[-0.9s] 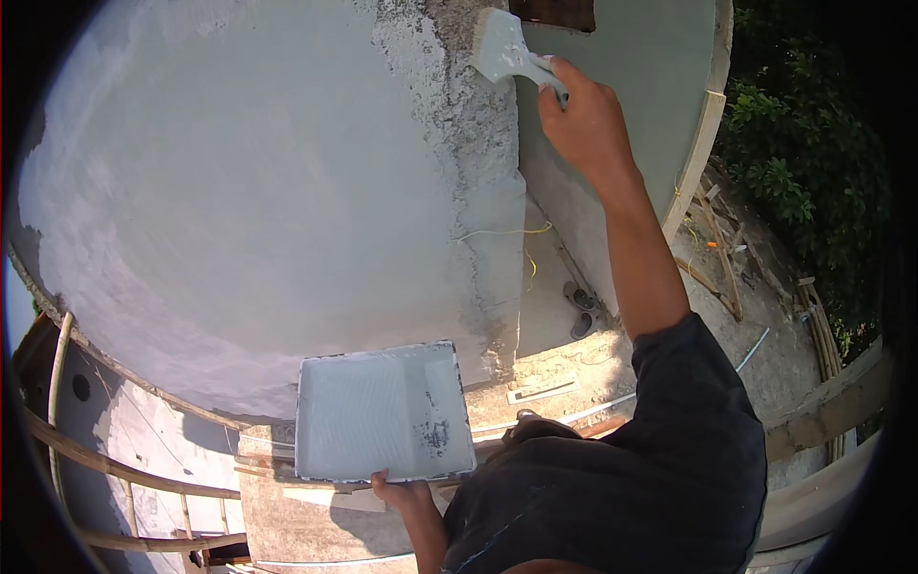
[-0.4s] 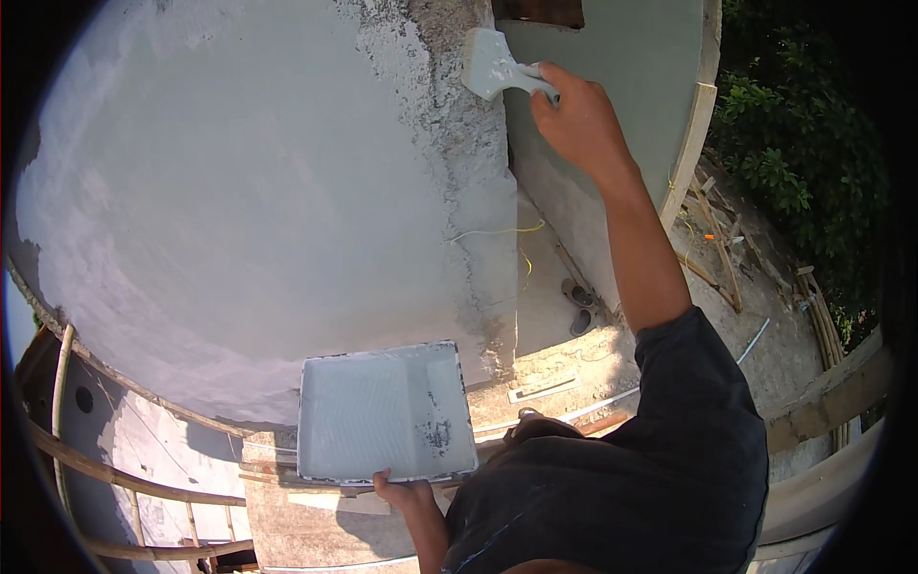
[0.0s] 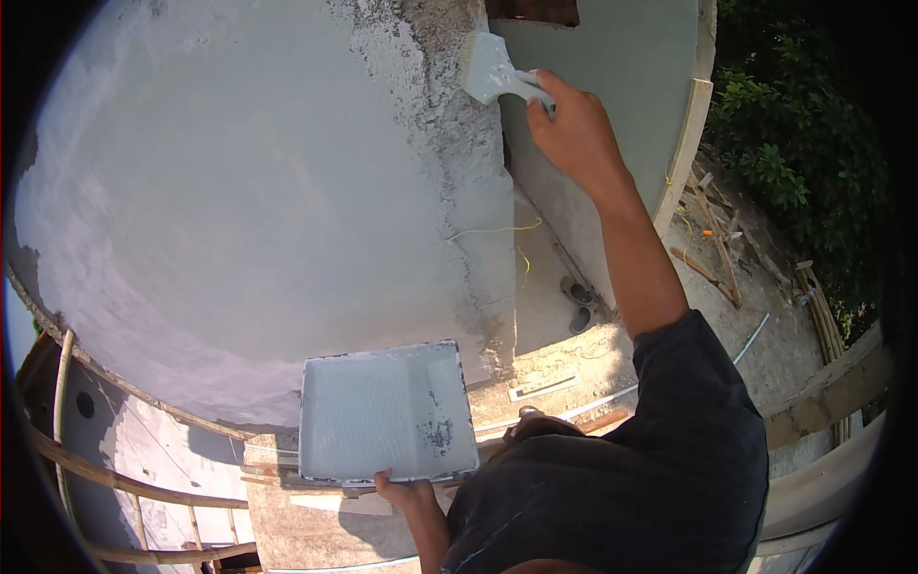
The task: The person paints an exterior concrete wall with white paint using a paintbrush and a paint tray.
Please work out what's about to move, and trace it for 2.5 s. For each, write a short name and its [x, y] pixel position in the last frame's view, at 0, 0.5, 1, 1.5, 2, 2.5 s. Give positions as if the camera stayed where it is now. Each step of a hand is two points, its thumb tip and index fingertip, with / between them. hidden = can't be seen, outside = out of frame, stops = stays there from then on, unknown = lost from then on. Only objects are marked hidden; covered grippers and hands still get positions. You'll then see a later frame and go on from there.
wide paint-covered paintbrush: [498, 75] [484, 100] [496, 106] [504, 109] [495, 121] [497, 123]
right hand: [538, 106]/[534, 87] [524, 126]/[521, 104] [531, 139]/[529, 117] [536, 142]/[537, 123] [525, 156]/[529, 138] [528, 161]/[530, 141]

